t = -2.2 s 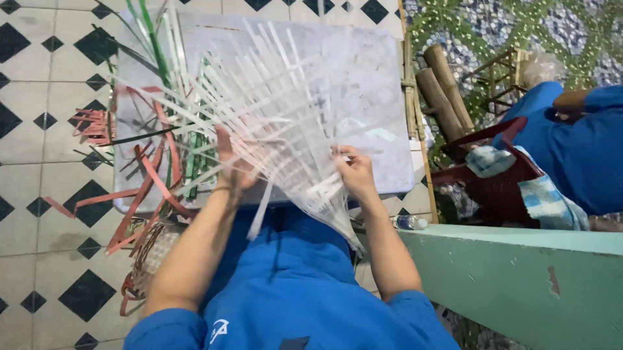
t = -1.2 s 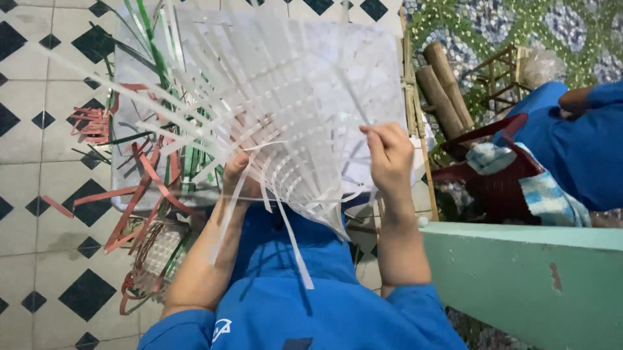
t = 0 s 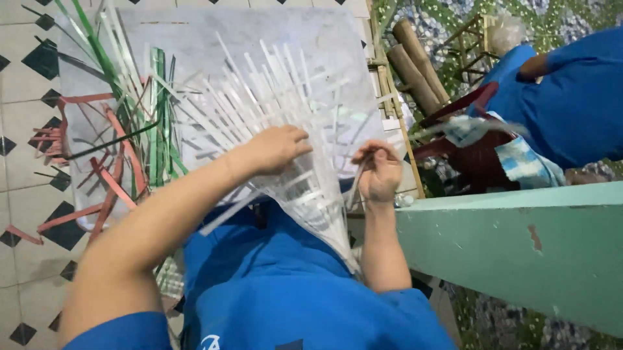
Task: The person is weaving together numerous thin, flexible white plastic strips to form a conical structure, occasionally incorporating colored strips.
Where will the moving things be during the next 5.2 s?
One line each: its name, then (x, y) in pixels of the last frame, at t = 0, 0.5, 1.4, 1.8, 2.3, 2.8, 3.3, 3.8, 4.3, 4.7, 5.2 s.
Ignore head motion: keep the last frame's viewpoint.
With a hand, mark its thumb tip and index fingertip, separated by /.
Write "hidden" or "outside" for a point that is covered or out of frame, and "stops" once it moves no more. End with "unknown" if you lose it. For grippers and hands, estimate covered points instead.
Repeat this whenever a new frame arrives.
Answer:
woven white plastic strip cone: (287, 156) (292, 160) (278, 143) (301, 96) (282, 100) (283, 92) (271, 101) (266, 98) (256, 96) (260, 90) (262, 97)
left hand: (291, 161)/(305, 151) (307, 134)/(307, 136) (304, 204)/(274, 179) (286, 181)/(267, 146) (240, 195)/(200, 182) (296, 176)/(309, 139) (294, 183)/(298, 159) (295, 157)/(293, 152) (273, 143)/(273, 122) (275, 142)/(271, 109) (297, 161)/(293, 153)
right hand: (380, 149)/(373, 144) (341, 200)/(352, 173) (337, 195)/(330, 180) (328, 165)/(336, 150) (310, 158)/(311, 144) (310, 159)/(307, 152) (320, 166)/(324, 165) (278, 183)/(295, 159) (293, 177)/(298, 179) (292, 180)/(297, 177) (301, 172)/(304, 175)

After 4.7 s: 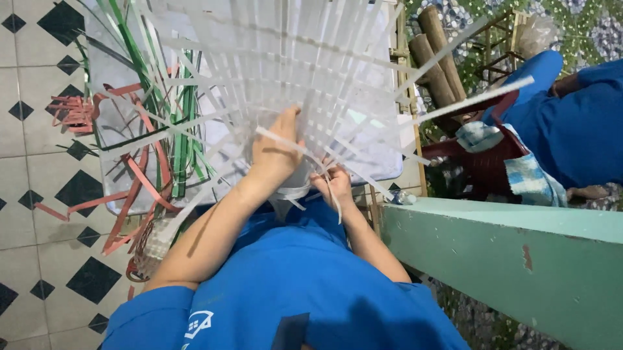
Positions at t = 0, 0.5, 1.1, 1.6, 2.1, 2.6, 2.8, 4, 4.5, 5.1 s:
woven white plastic strip cone: (287, 87) (287, 94) (293, 98) (292, 97) (278, 91) (277, 71) (265, 80) (273, 105) (280, 115) (272, 114)
left hand: (299, 144)/(298, 111) (317, 162)/(313, 153) (314, 171)/(321, 144) (310, 166)/(329, 132) (328, 143)/(323, 114) (298, 115)/(282, 82) (302, 84)/(317, 60) unknown
right hand: (308, 177)/(313, 173) (317, 170)/(320, 173) (399, 204)/(385, 206) (353, 100)/(353, 97) (337, 93)/(333, 92) (326, 85)/(327, 91) (329, 83)/(330, 92) (324, 81)/(333, 94) (331, 98)/(345, 110) (460, 148)/(429, 144)

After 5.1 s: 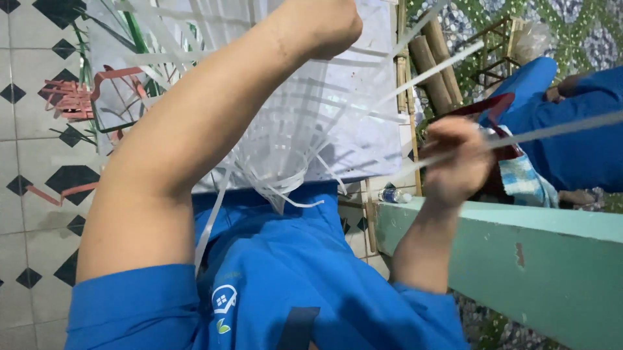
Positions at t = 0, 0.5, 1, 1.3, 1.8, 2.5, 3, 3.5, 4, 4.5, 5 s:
woven white plastic strip cone: (277, 107) (278, 99) (269, 101) (271, 101) (271, 101) (270, 113) (272, 121) (275, 115) (273, 122) stops
left hand: (321, 25)/(323, 34) (310, 21)/(315, 36) (298, 22)/(306, 35) (294, 26)/(300, 32) (281, 27)/(297, 35) (306, 26)/(312, 38) (306, 28)/(313, 42) (313, 34)/(320, 42) (310, 32)/(316, 48) (313, 32)/(316, 51) (315, 32)/(323, 42)
right hand: (461, 146)/(431, 141) (334, 192)/(328, 183) (320, 201)/(310, 203) (320, 199)/(312, 202) (307, 161)/(304, 172) (307, 106)/(309, 107) (314, 113)/(326, 103) (309, 136)/(308, 128) (312, 116)/(321, 110) (322, 120)/(320, 107) (315, 117)/(317, 106)

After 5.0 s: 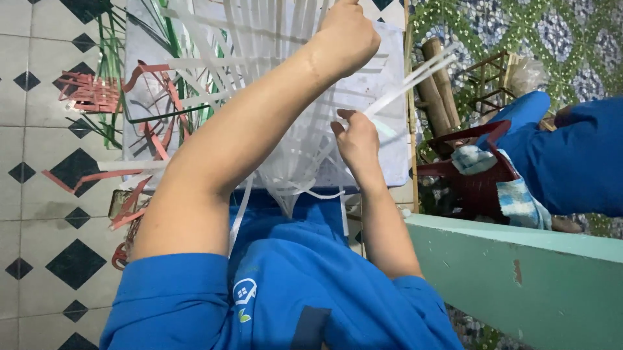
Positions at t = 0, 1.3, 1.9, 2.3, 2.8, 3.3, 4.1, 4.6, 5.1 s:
woven white plastic strip cone: (297, 124) (289, 107) (279, 84) (299, 98) (301, 101) (307, 101) (313, 105) (318, 97) (276, 101)
left hand: (345, 45)/(351, 55) (323, 40)/(329, 46) (394, 62)/(386, 59) (319, 289)/(343, 275) (276, 233)/(278, 220) (312, 201)/(315, 170) (323, 185)/(328, 174) (325, 221)/(327, 203) (262, 161)/(258, 163)
right hand: (338, 123)/(340, 113) (371, 151)/(369, 153) (342, 141)/(340, 136) (345, 142)/(343, 140) (343, 144)/(348, 137) (345, 144)/(350, 144) (315, 185)/(336, 161) (338, 146)/(336, 143) (312, 152)/(318, 158)

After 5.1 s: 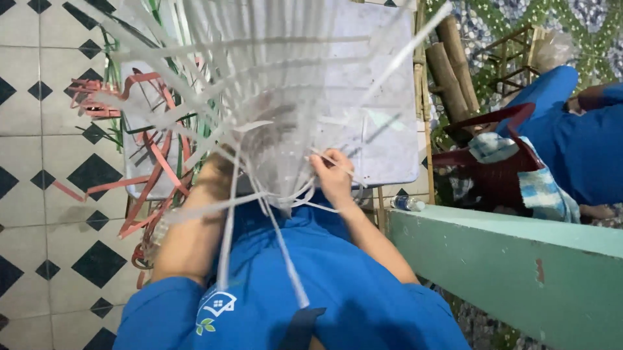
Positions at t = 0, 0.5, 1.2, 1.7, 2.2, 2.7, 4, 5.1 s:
woven white plastic strip cone: (273, 102) (293, 96) (281, 102) (298, 102) (289, 105) (290, 100) (299, 108) (295, 106)
left hand: (263, 164)/(260, 166) (274, 176)/(275, 165) (257, 147)/(250, 126) (288, 145)/(274, 109) (273, 158)/(269, 131) (263, 153)/(260, 149) (279, 144)/(283, 154) (273, 149)/(276, 150)
right hand: (311, 155)/(318, 161) (327, 160)/(333, 168) (321, 169)/(327, 180) (328, 164)/(333, 172) (323, 163)/(330, 169) (319, 166)/(325, 170) (348, 149)/(348, 147) (386, 159)/(385, 160)

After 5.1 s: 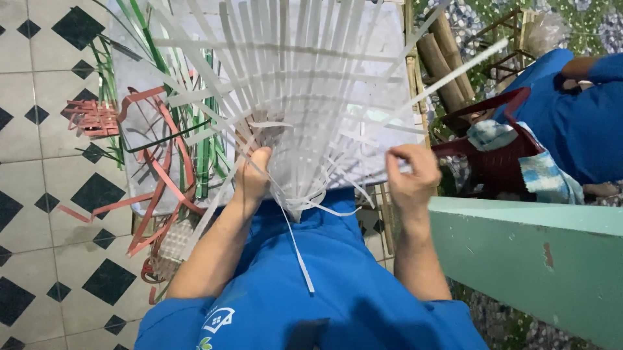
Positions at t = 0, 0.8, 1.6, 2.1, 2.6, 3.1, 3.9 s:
left hand: (272, 152)/(275, 152) (269, 150)/(268, 154) (273, 151)/(272, 160) (277, 151)/(281, 154) (283, 159)/(287, 160) (279, 159)/(280, 159) (275, 157)/(277, 162)
right hand: (385, 152)/(384, 154) (348, 177)/(352, 176) (317, 180)/(309, 154) (352, 157)/(355, 150) (337, 159)/(339, 157) (338, 161)/(341, 159) (335, 159)/(339, 163)

